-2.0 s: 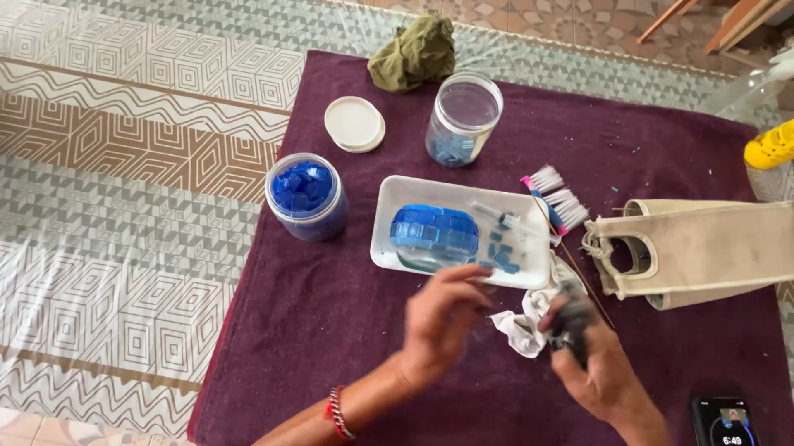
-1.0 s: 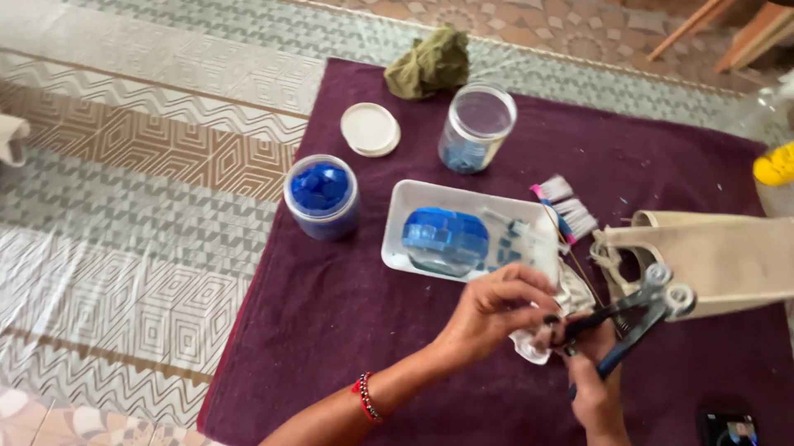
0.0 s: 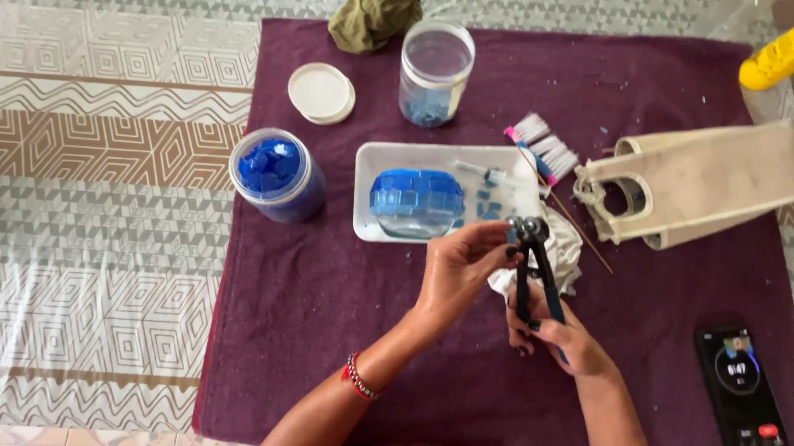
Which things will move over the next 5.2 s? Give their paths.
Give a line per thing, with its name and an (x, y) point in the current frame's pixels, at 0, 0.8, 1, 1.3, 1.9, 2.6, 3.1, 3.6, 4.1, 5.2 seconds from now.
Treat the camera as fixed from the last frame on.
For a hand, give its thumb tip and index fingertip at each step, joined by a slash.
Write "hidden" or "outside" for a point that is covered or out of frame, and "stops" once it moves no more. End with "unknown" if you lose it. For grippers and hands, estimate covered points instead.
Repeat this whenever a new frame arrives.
black wheeled tile nippers with blue handles: (536, 273) (531, 279) (534, 270) (534, 273) (527, 279) (525, 281) (524, 280) (525, 285) (523, 283) (518, 286)
left hand: (512, 251)/(510, 228) (501, 246)/(510, 233) (496, 245)/(502, 225) (500, 246)/(502, 233) (499, 243)/(499, 233) (502, 242)/(501, 236) (501, 243)/(501, 236) (503, 243)/(500, 238) stops
right hand: (535, 321)/(506, 303) (524, 335)/(506, 319) (528, 328)/(506, 305) (530, 327)/(506, 301) (523, 329)/(501, 308) (521, 332)/(505, 317) (515, 329)/(508, 320) (522, 336)/(499, 312) (518, 333)/(503, 319) (511, 337)/(493, 316)

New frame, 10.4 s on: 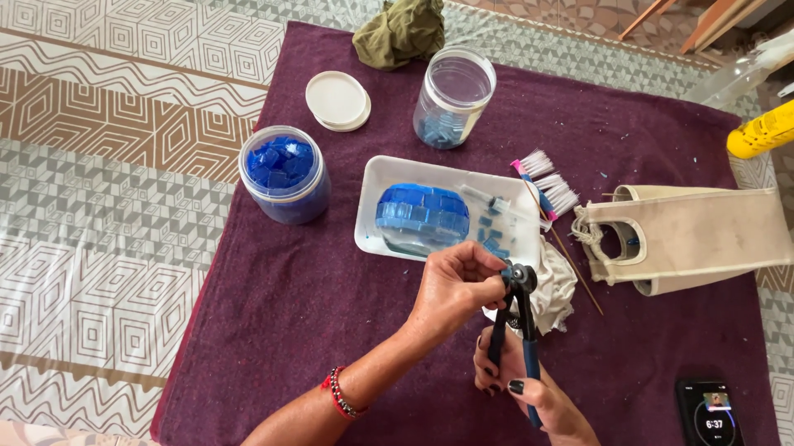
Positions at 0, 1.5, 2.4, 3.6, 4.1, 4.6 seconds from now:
black wheeled tile nippers with blue handles: (515, 323) (541, 315) (539, 312) (542, 311) (549, 308) (538, 318)
small light blue glass tile: (506, 273) (516, 267) (518, 278) (523, 263) stops
left hand: (505, 283)/(500, 275) (510, 276)/(521, 259) (523, 286)/(517, 281) (515, 278)/(521, 245) (506, 270)/(519, 245) (512, 272)/(513, 259)
right hand: (509, 380)/(482, 350) (536, 373)/(513, 354) (532, 373)/(506, 350) (538, 367)/(511, 347) (538, 361)/(511, 336) (518, 343)/(538, 291)

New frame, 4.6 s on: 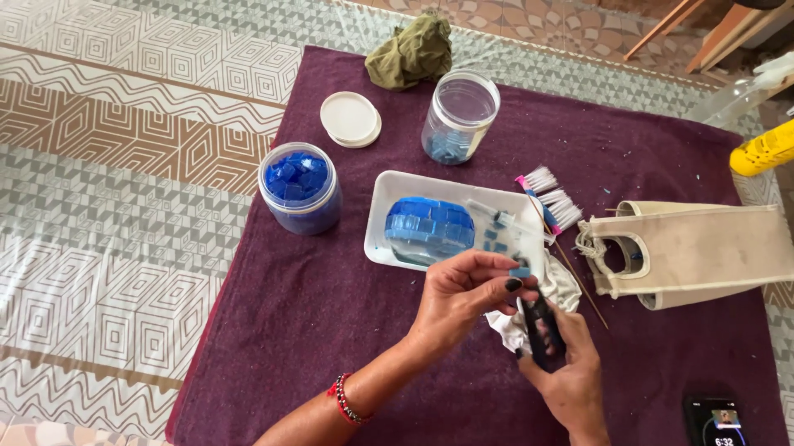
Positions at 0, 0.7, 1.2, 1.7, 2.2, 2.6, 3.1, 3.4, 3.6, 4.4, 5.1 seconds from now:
black wheeled tile nippers with blue handles: (541, 330) (459, 355) (452, 359) stops
small light blue glass tile: (520, 271) (464, 317) (473, 326) (459, 298) (459, 245) (452, 245) (453, 245) (452, 245) (452, 245) (453, 240) (454, 238)
left hand: (513, 282)/(514, 269) (461, 302)/(468, 301) (458, 326)/(454, 309) (452, 306)/(443, 288) (450, 277)/(421, 228) (446, 275)/(425, 230) (448, 266)/(422, 221) (445, 265)/(438, 232) (444, 268)/(445, 237) stops
right hand: (521, 354)/(541, 302) (472, 385)/(472, 328) (488, 345)/(490, 331) (468, 312)/(469, 306) (463, 249)/(462, 247) (459, 252)/(458, 248) (456, 245)/(458, 248) (455, 244)/(457, 247) (454, 243)/(458, 247) (456, 240)/(458, 238) (456, 280)/(459, 254)

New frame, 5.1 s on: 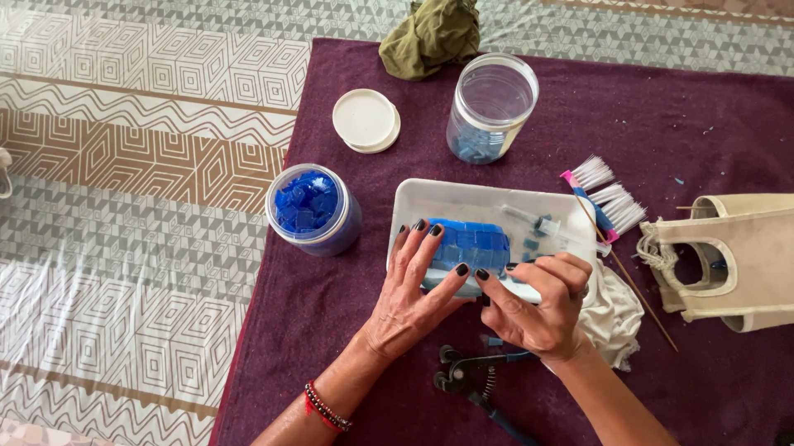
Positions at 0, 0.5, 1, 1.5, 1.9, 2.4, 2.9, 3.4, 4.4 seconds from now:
left hand: (470, 292)/(469, 268) (467, 291)/(468, 267) (473, 291)/(449, 263) (469, 290)/(455, 263) (472, 290)/(441, 263) (470, 291)/(452, 265) (468, 289)/(467, 263) (468, 290)/(468, 263) (474, 293)/(447, 263)
right hand: (482, 319)/(485, 283) (478, 314)/(482, 283) (486, 301)/(524, 269) (488, 323)/(478, 276) (476, 327)/(454, 273) (508, 307)/(503, 273) (493, 312)/(482, 283) (491, 310)/(479, 277) (482, 331)/(466, 276)

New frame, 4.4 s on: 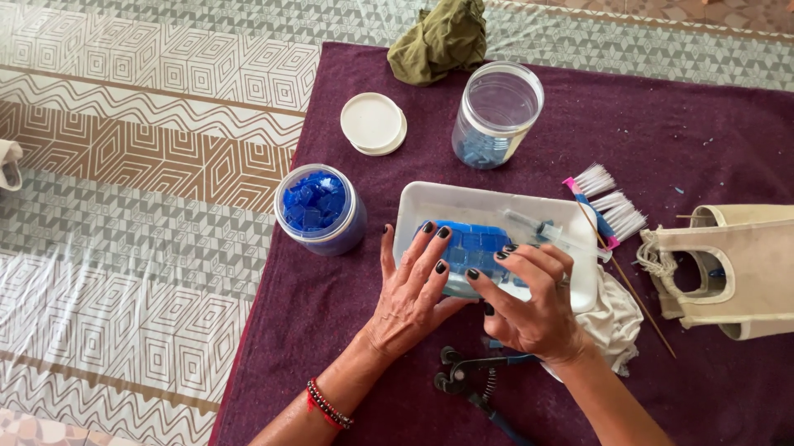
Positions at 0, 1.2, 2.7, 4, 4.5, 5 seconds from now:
small light blue glass tile: hidden hidden (501, 318) (491, 327) (530, 307) (550, 267)
left hand: (476, 294)/(452, 263) (457, 325)/(448, 305) (500, 332)/(485, 307) (484, 326)/(443, 292) (513, 344)/(472, 281) (441, 292)/(483, 222)
right hand: (484, 331)/(469, 277) (576, 237)/(571, 218) (512, 320)/(524, 288) (504, 342)/(501, 330) (531, 311)/(534, 311) (557, 269)/(556, 266)

